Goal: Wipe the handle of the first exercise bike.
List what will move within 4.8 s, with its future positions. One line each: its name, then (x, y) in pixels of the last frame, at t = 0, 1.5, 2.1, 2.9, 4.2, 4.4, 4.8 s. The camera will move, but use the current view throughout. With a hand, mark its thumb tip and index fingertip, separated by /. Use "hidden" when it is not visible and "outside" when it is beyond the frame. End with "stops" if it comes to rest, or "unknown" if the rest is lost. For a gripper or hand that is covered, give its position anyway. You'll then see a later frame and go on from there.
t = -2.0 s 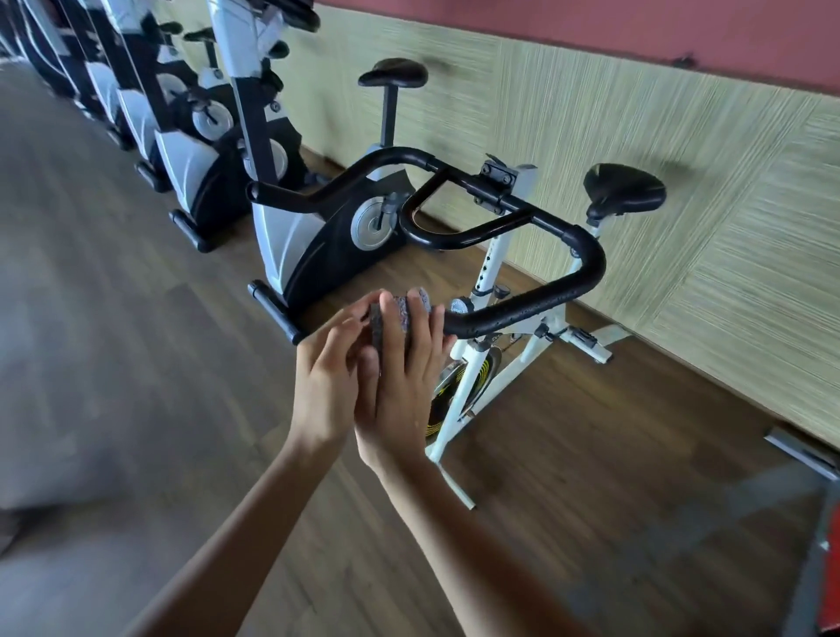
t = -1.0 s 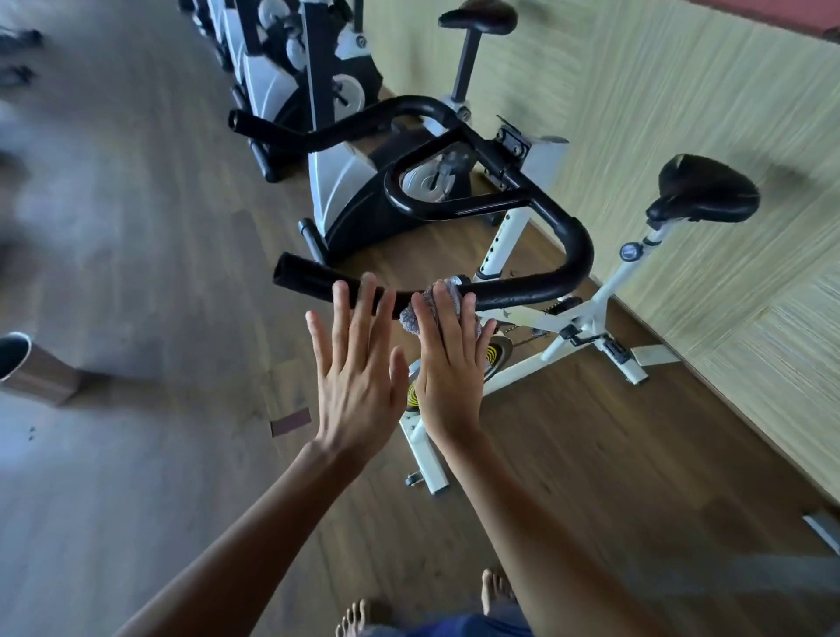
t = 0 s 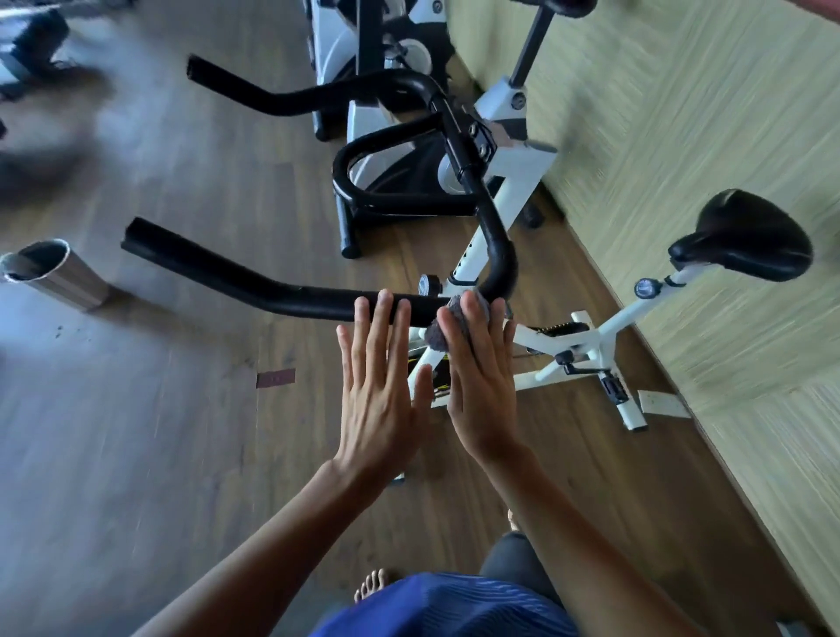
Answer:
grey cleaning cloth: (458, 322) (512, 247) (453, 180) (151, 268) (412, 283) (454, 279) (504, 253)
left hand: (425, 360)/(397, 306) (499, 314)/(464, 284) (296, 303)/(246, 285) (144, 261)/(168, 242) (319, 288)/(309, 282) (352, 285)/(341, 279) (417, 286)/(393, 279)
right hand: (459, 345)/(454, 302) (503, 228)/(481, 196) (417, 126)/(381, 105) (187, 278)/(130, 236) (427, 302)/(358, 286) (454, 315)/(401, 296) (507, 282)/(466, 272)

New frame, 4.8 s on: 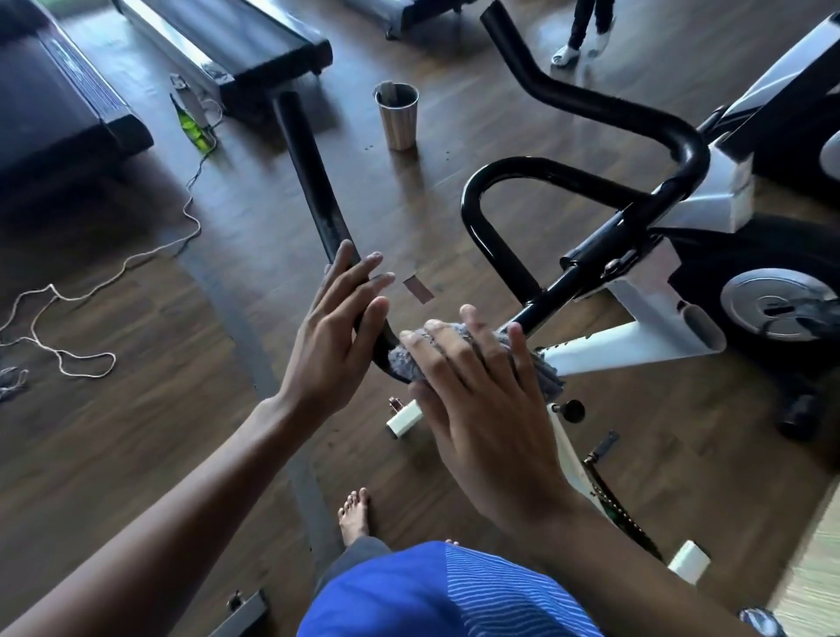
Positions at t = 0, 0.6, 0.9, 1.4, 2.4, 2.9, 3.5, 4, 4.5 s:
grey cleaning cloth: (470, 355) (514, 305) (515, 314) (495, 301) (163, 248) (260, 103) (322, 127) (390, 159) (485, 240)
left hand: (378, 297)/(390, 278) (374, 299)/(389, 277) (372, 298)/(387, 277) (332, 295)/(343, 267) (89, 236)/(99, 229) (242, 74)/(255, 79) (351, 88)/(362, 99) (419, 126)/(430, 155) (542, 196)/(541, 219)
right hand: (428, 372)/(424, 330) (507, 327)/(497, 288) (507, 325)/(506, 284) (464, 271)/(459, 229) (145, 207)/(146, 196) (264, 69)/(277, 65) (349, 111)/(367, 108) (397, 160)/(417, 174) (490, 221)/(507, 263)

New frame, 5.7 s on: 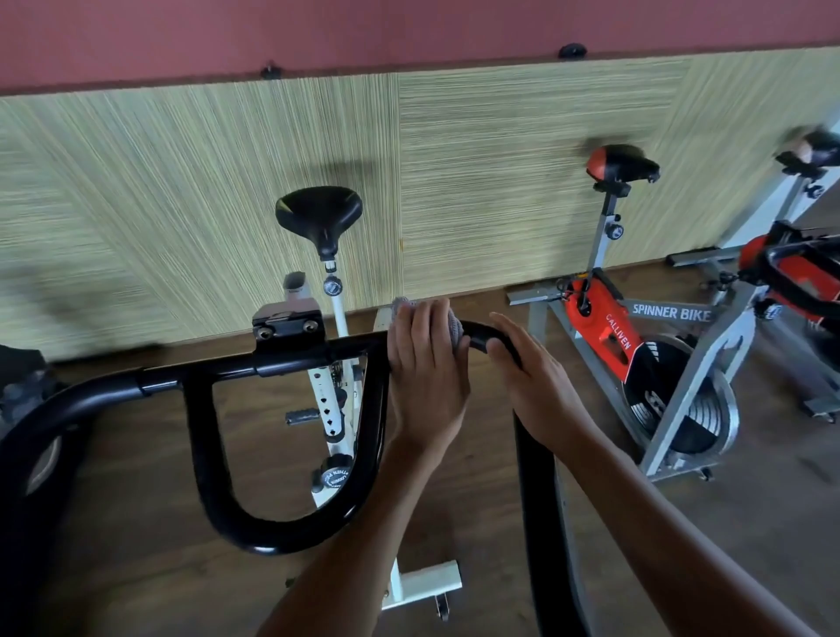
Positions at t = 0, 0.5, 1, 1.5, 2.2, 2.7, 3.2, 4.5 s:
grey cleaning cloth: (433, 326) (455, 321) (508, 354) (516, 417) (532, 506) outside outside (545, 478)
left hand: (459, 333)/(433, 301) (478, 342)/(466, 305) (500, 349)/(509, 317) (505, 422)/(529, 385) (531, 532)/(569, 493) outside/(603, 633) outside (549, 413)/(550, 404)
right hand: (493, 343)/(490, 315) (512, 344)/(499, 322) (546, 462)/(535, 416) (545, 593)/(530, 567) outside outside outside (546, 369)/(525, 384)

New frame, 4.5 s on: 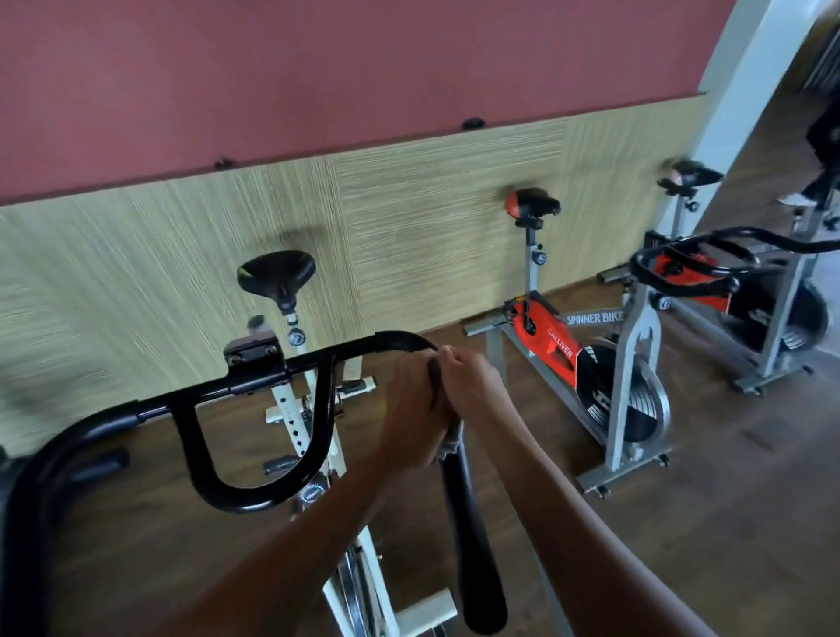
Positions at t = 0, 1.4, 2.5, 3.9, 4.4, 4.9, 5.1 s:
grey cleaning cloth: (448, 423) (590, 547) (476, 620) (445, 376) (437, 387) (428, 399) (443, 442)
left hand: (443, 376)/(445, 371) (437, 512)/(451, 490) (440, 598)/(476, 625) (308, 369)/(290, 353) (299, 364)/(285, 354) (320, 412)/(303, 392) (354, 471)/(354, 460)
right hand: (440, 348)/(433, 365) (555, 555)/(597, 465) (473, 610)/outside (443, 386)/(486, 381) unknown

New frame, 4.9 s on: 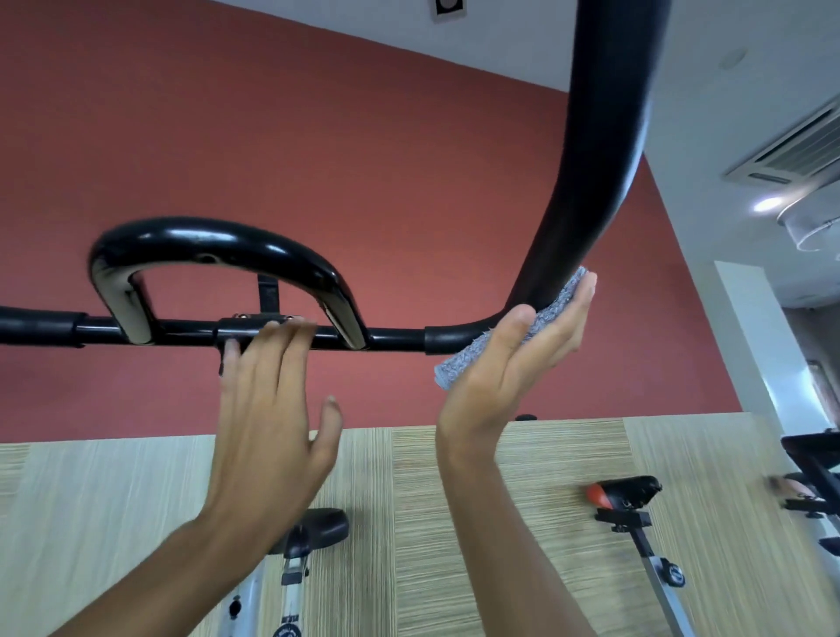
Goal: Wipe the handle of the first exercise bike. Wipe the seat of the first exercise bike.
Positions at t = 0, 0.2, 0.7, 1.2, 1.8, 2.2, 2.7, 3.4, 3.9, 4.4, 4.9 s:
grey cleaning cloth: (509, 334) (547, 301) (633, 149) (621, 48) outside outside outside outside outside (607, 371) (463, 418)
left hand: (323, 398)/(315, 331) (361, 427)/(370, 355) (393, 239)/(328, 291) (380, 278)/(340, 265) (371, 287)/(336, 275) (365, 300)/(336, 277) (375, 272)/(345, 269) (779, 200)/(746, 225) (746, 290)/(721, 301) (546, 373)/(533, 375) (423, 417)/(413, 419)
right hand: (529, 320)/(590, 294) (561, 278)/(623, 231) (687, 87)/(656, 52) (566, 59)/(511, 105) outside/(522, 75) outside (616, 22)/(544, 67) outside (832, 281)/(798, 291) (594, 358)/(579, 360) (449, 406)/(436, 406)

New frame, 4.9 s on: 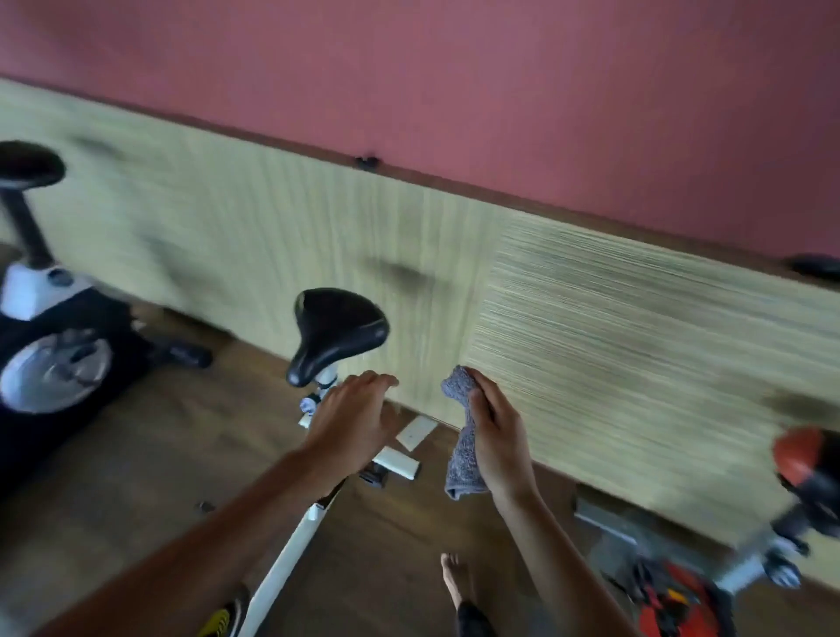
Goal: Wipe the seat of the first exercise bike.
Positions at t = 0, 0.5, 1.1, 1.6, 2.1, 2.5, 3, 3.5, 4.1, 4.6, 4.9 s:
grey cleaning cloth: (463, 431) (357, 385) (310, 359) (321, 353) (327, 356) (366, 338) (367, 332) (376, 329) (378, 333) (373, 319) (371, 320)
left hand: (390, 398)/(394, 373) (300, 394)/(296, 372) (289, 386)/(289, 368) (287, 390)/(288, 369) (298, 387)/(288, 368) (326, 391)/(312, 355) (331, 386)/(314, 352) (353, 374)/(342, 336) (356, 372)/(343, 332) (348, 363)/(330, 333) (348, 359)/(329, 331)
right hand: (467, 382)/(451, 362) (358, 364)/(346, 352) (310, 372)/(305, 353) (314, 368)/(308, 347) (329, 369)/(320, 346) (358, 351)/(354, 328) (367, 343)/(362, 324) (377, 330)/(371, 314) (370, 316)/(369, 303) (357, 300)/(356, 291) (361, 314)/(355, 298)

